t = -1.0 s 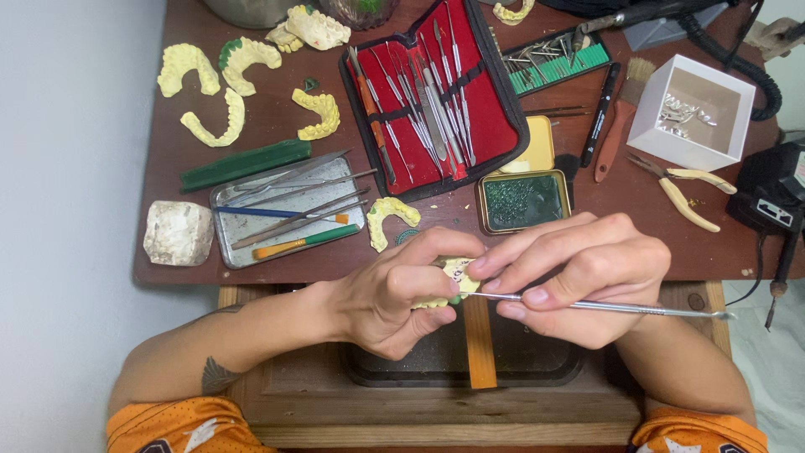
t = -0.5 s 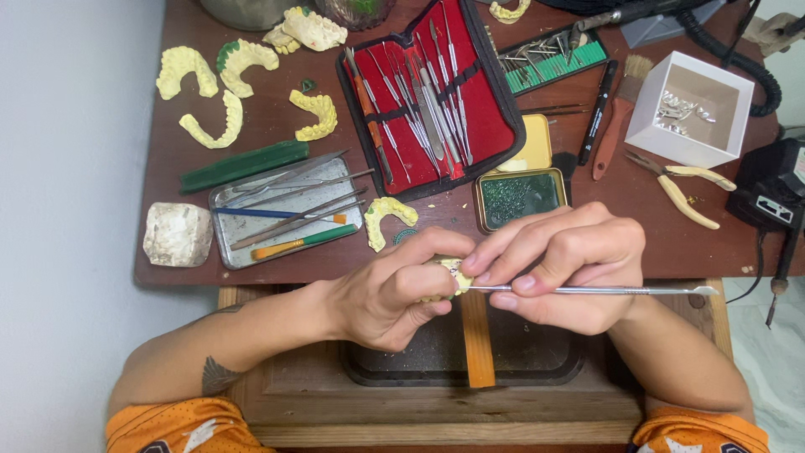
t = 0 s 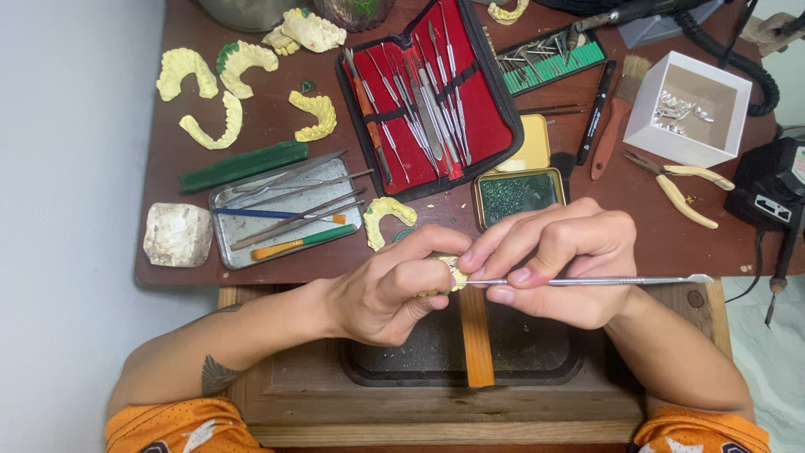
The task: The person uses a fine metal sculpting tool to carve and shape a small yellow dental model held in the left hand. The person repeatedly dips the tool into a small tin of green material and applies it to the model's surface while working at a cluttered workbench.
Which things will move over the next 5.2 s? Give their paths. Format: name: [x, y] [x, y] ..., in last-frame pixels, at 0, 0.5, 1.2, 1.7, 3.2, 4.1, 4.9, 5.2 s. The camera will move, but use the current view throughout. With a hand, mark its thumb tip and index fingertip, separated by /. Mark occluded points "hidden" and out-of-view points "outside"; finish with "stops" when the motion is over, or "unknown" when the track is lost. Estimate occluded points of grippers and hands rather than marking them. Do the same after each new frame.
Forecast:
double-ended metal sculpting tool: [589, 281] [590, 278] [593, 276] [593, 277] [580, 321] [603, 244] [620, 222] [613, 225]
yellow dental model with dark markings: [450, 274] [452, 274] [452, 274] [453, 273] [458, 287] [454, 278] [439, 248] [438, 245]
small green wax tooth cap: hidden hidden hidden hidden hidden [540, 302] [539, 260] [522, 258]
left hand: [437, 302]/[450, 281] [439, 299]/[449, 280] [438, 301]/[451, 282] [436, 300]/[450, 279] [466, 334]/[459, 277] [467, 325]/[472, 260] [456, 289]/[440, 243] [465, 296]/[456, 227]
right hand: [491, 297]/[530, 286] [490, 297]/[530, 286] [493, 301]/[529, 286] [491, 297]/[529, 286] [489, 302]/[545, 308] [549, 314]/[590, 261] [546, 279]/[601, 237] [529, 275]/[589, 238]

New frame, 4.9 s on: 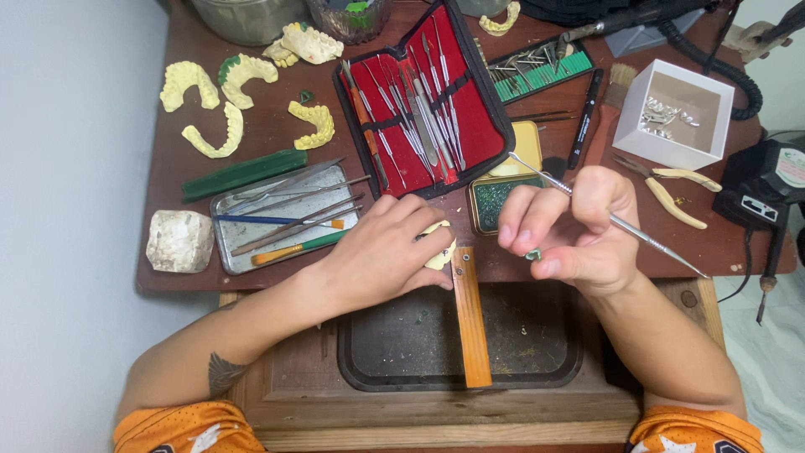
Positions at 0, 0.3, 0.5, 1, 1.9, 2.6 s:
double-ended metal sculpting tool: [609, 216] [603, 220] [583, 227] [567, 235] [590, 273] [568, 332]
yellow dental model with dark markings: [438, 248] [436, 245] [434, 242] [431, 227] stops
small green wax tooth cap: [533, 255] [517, 254] [487, 260] [468, 266] [430, 277] [433, 281]
left hand: [454, 288]/[438, 243] [463, 294]/[453, 227] [452, 282]/[436, 239] [438, 266]/[448, 261] [434, 302]/[418, 280] [440, 304]/[423, 291]
right hand: [540, 272]/[592, 232] [524, 270]/[580, 233] [498, 267]/[554, 239] [460, 270]/[521, 245] [530, 271]/[560, 257] [473, 316]/[495, 311]

